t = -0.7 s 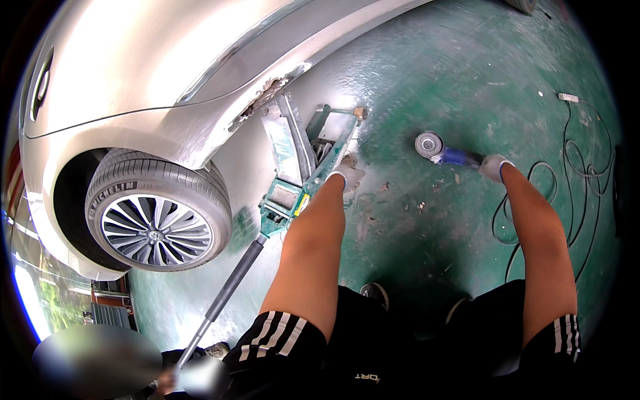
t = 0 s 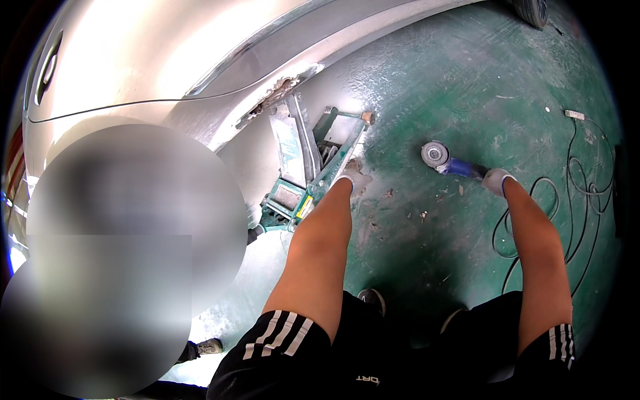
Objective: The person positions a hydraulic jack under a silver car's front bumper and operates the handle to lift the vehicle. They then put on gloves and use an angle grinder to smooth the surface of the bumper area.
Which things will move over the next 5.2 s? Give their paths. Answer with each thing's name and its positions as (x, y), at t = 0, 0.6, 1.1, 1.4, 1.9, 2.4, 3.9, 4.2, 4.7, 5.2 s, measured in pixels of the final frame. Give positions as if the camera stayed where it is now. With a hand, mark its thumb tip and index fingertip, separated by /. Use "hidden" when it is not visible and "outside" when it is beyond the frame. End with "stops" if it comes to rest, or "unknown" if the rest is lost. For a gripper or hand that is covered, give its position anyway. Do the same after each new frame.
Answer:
blue angle grinder: (460, 167) (455, 167) (457, 169) (449, 162) (465, 171) (455, 167) (450, 183) (441, 170) (366, 209) (417, 223)
round grey grinding disc: (434, 153) (429, 154) (435, 158) (419, 151) (444, 157) (445, 143) (439, 156) (424, 143) (295, 151) (353, 163)
left hand: (370, 180)/(365, 186) (352, 178)/(350, 175) (362, 181)/(356, 185) (372, 182)/(367, 182) (359, 44)/(328, 31) (178, 166)/(144, 174) (262, 229)/(262, 224) (265, 217)/(270, 220) (276, 202)/(335, 161) (354, 214)/(380, 181)
right hand: (485, 185)/(486, 188) (471, 179)/(475, 183) (482, 183)/(484, 184) (470, 178)/(477, 180) (490, 185)/(494, 175) (446, 203)/(447, 197) (459, 214)/(465, 211) (453, 189)/(459, 191) (450, 232)/(412, 234) (441, 198)/(419, 203)

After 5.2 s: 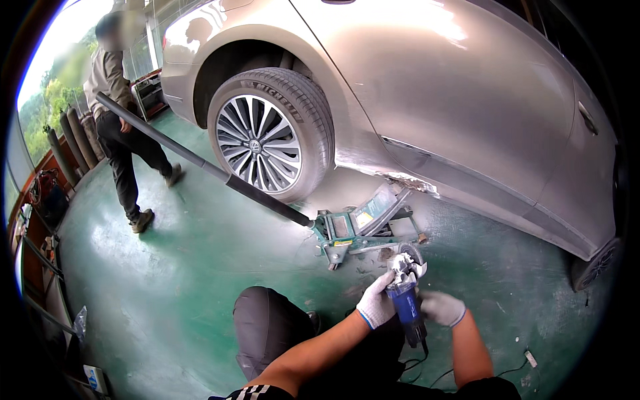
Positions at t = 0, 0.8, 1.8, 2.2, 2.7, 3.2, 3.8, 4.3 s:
blue angle grinder: (405, 302) (412, 325) (422, 329) (420, 320) (417, 328) (415, 327) (413, 327) (406, 328)
round grey grinding disc: (410, 254) (430, 284) (436, 289) (433, 279) (433, 287) stops
left hand: (389, 272)/(409, 272) (411, 298)/(422, 296) (429, 305)/(426, 309) (419, 295)/(424, 301) (412, 299)/(426, 310) (409, 297)/(425, 310) (410, 298)/(425, 310) (397, 294)/(424, 309)
right hand: (422, 304)/(409, 299) (434, 274)/(431, 280) (436, 273)/(431, 286) (441, 276)/(435, 279) (440, 289)/(438, 284) (436, 291)/(431, 286) (435, 291)/(427, 285) (444, 281)/(440, 278)

